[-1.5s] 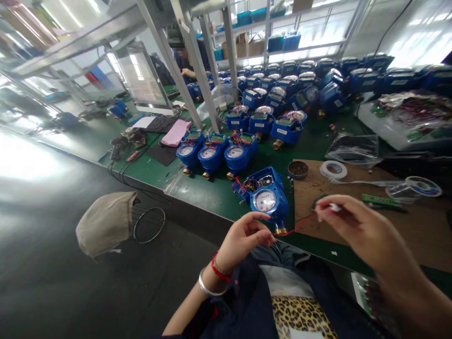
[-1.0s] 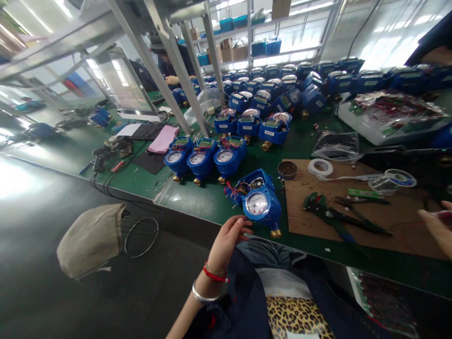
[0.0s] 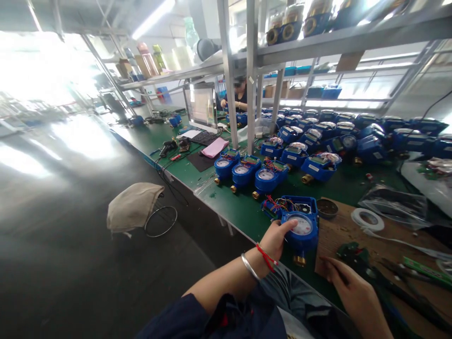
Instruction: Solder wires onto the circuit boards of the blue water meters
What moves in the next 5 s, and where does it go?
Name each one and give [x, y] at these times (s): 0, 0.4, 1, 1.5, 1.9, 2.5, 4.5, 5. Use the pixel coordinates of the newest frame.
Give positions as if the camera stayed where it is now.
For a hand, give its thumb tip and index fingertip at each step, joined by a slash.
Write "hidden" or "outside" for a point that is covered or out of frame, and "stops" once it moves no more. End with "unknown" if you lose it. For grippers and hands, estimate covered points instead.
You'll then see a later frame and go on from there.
blue water meter with open housing: [299, 222] [301, 232] [299, 241] [302, 243] [305, 240] [391, 184] [361, 175] [361, 175]
left hand: [297, 222]/[295, 220] [298, 233]/[292, 226] [291, 243]/[293, 233] [299, 241]/[295, 232] [305, 241]/[292, 224] [277, 232]/[281, 220] unknown
right hand: [328, 269]/[324, 263] [326, 267]/[322, 262] [325, 266]/[321, 262] [334, 260]/[323, 254] [319, 234]/[307, 232] [426, 183]/[401, 184] unknown

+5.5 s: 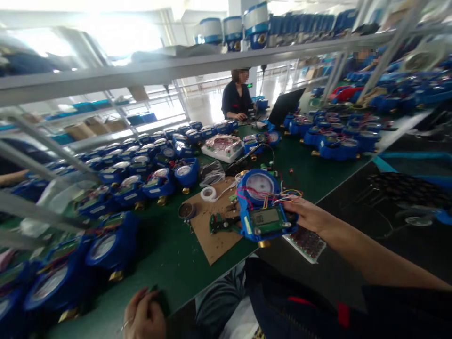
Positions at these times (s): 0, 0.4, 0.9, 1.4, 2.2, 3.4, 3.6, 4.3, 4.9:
blue water meter with green circuit board: [263, 205] [180, 260] [179, 261] [174, 268] [173, 270] [177, 270] [176, 269] [181, 255] [181, 255]
right hand: [280, 206]/[272, 205] [181, 252]/[182, 258] [169, 249]/[170, 252] [166, 242]/[167, 236] [154, 231]/[155, 233] [151, 268]/[153, 267] [148, 266]/[152, 266] [163, 254]/[165, 257] [226, 235]/[224, 219]

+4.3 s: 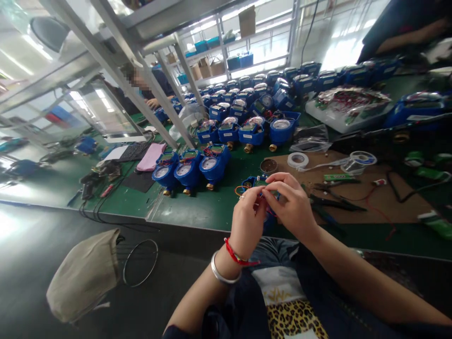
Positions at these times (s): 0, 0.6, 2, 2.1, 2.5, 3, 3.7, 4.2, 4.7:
green and black wire stripper: [321, 201] [314, 197] [312, 216] [311, 216] [307, 215] [310, 215] [317, 213] [307, 219] [301, 222]
left hand: [263, 200]/[266, 190] [269, 194]/[270, 193] [270, 197]/[274, 200] [269, 197]/[275, 199] [268, 197]/[272, 200] [268, 197]/[271, 200] [240, 204]/[238, 201] [240, 200]/[241, 199] [247, 204]/[251, 201]
right hand: [267, 191]/[266, 194] [316, 210]/[320, 193] [312, 224]/[295, 225] [311, 223]/[295, 227] [305, 223]/[296, 230] [307, 229]/[295, 227] [310, 227]/[296, 223] [302, 236]/[286, 230] [295, 239]/[283, 234]

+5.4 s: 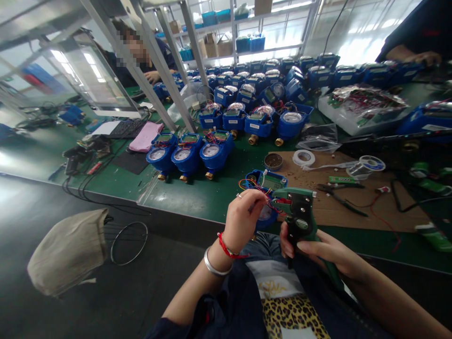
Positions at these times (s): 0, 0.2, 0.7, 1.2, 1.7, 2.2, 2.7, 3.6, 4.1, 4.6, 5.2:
green and black wire stripper: [304, 226] [303, 225] [306, 225] [306, 225] [329, 218] [316, 203] [313, 196] [318, 204] stops
thin black heat-shrink tubing: hidden hidden hidden hidden hidden hidden hidden hidden hidden [291, 224] [274, 191]
left hand: [265, 202]/[268, 203] [267, 201]/[272, 204] [269, 200]/[272, 202] [267, 200]/[272, 202] [264, 198]/[265, 197] [262, 194]/[263, 193] [235, 195]/[232, 194] [221, 204]/[227, 199] [219, 206]/[227, 203] [242, 228]/[243, 216] [244, 197]/[243, 193]
right hand: [299, 244]/[282, 236] [300, 243]/[284, 238] [300, 240]/[291, 243] [296, 239]/[292, 243] [314, 229]/[305, 223] [318, 212]/[320, 199] [326, 209]/[323, 194] [310, 144]/[315, 141] [316, 140]/[323, 143] [271, 226]/[271, 225] [265, 188]/[265, 185]

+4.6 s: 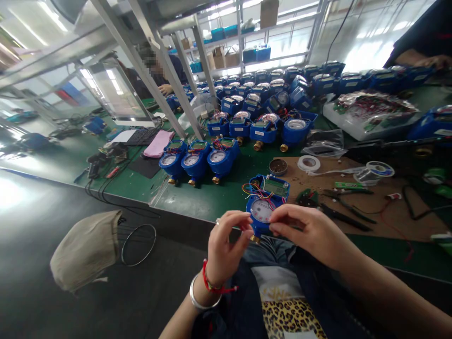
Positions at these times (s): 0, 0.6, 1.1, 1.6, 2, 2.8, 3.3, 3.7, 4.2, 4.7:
thin black heat-shrink tubing: [291, 226] [276, 195] [274, 197] [274, 197] [274, 197] [274, 196] [273, 196] [271, 195] hidden hidden
left hand: [246, 229]/[246, 218] [247, 199]/[247, 196] [254, 183]/[251, 182] [252, 182]/[250, 181] [252, 183]/[250, 182] [262, 191]/[256, 169] [258, 188]/[261, 189] [257, 189]/[260, 191] [235, 194]/[235, 192] [251, 200]/[251, 197]
right hand: [272, 227]/[273, 227] [267, 192]/[268, 189] [262, 192]/[259, 192] [262, 192]/[258, 191] [262, 192]/[258, 191] [265, 194]/[264, 187] [262, 192]/[262, 191] [262, 193]/[261, 191] [265, 193]/[266, 195] [264, 195]/[260, 190]

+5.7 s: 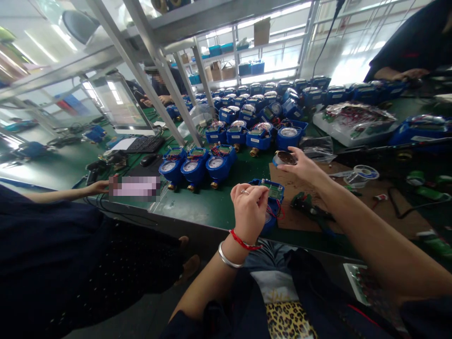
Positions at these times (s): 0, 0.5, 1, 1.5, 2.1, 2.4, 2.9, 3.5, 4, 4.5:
small round tin of flux: [285, 160] [290, 186] [283, 185] [287, 162] [274, 185] [286, 158] [276, 171] stops
left hand: [268, 194]/[270, 193] [270, 191]/[273, 194] [267, 191]/[270, 193] [267, 191]/[268, 193] [264, 191]/[268, 192] [264, 190]/[265, 191] [240, 199]/[239, 190] [246, 202]/[249, 201] [252, 201]/[255, 202] [255, 195]/[256, 195]
right hand: [278, 168]/[287, 149] [292, 192]/[282, 175] [283, 198]/[275, 176] [281, 163]/[288, 153] [276, 191]/[270, 174] [283, 160]/[292, 144] [274, 176]/[279, 163] [259, 191]/[257, 192] [266, 191]/[259, 192] [271, 193]/[267, 176]

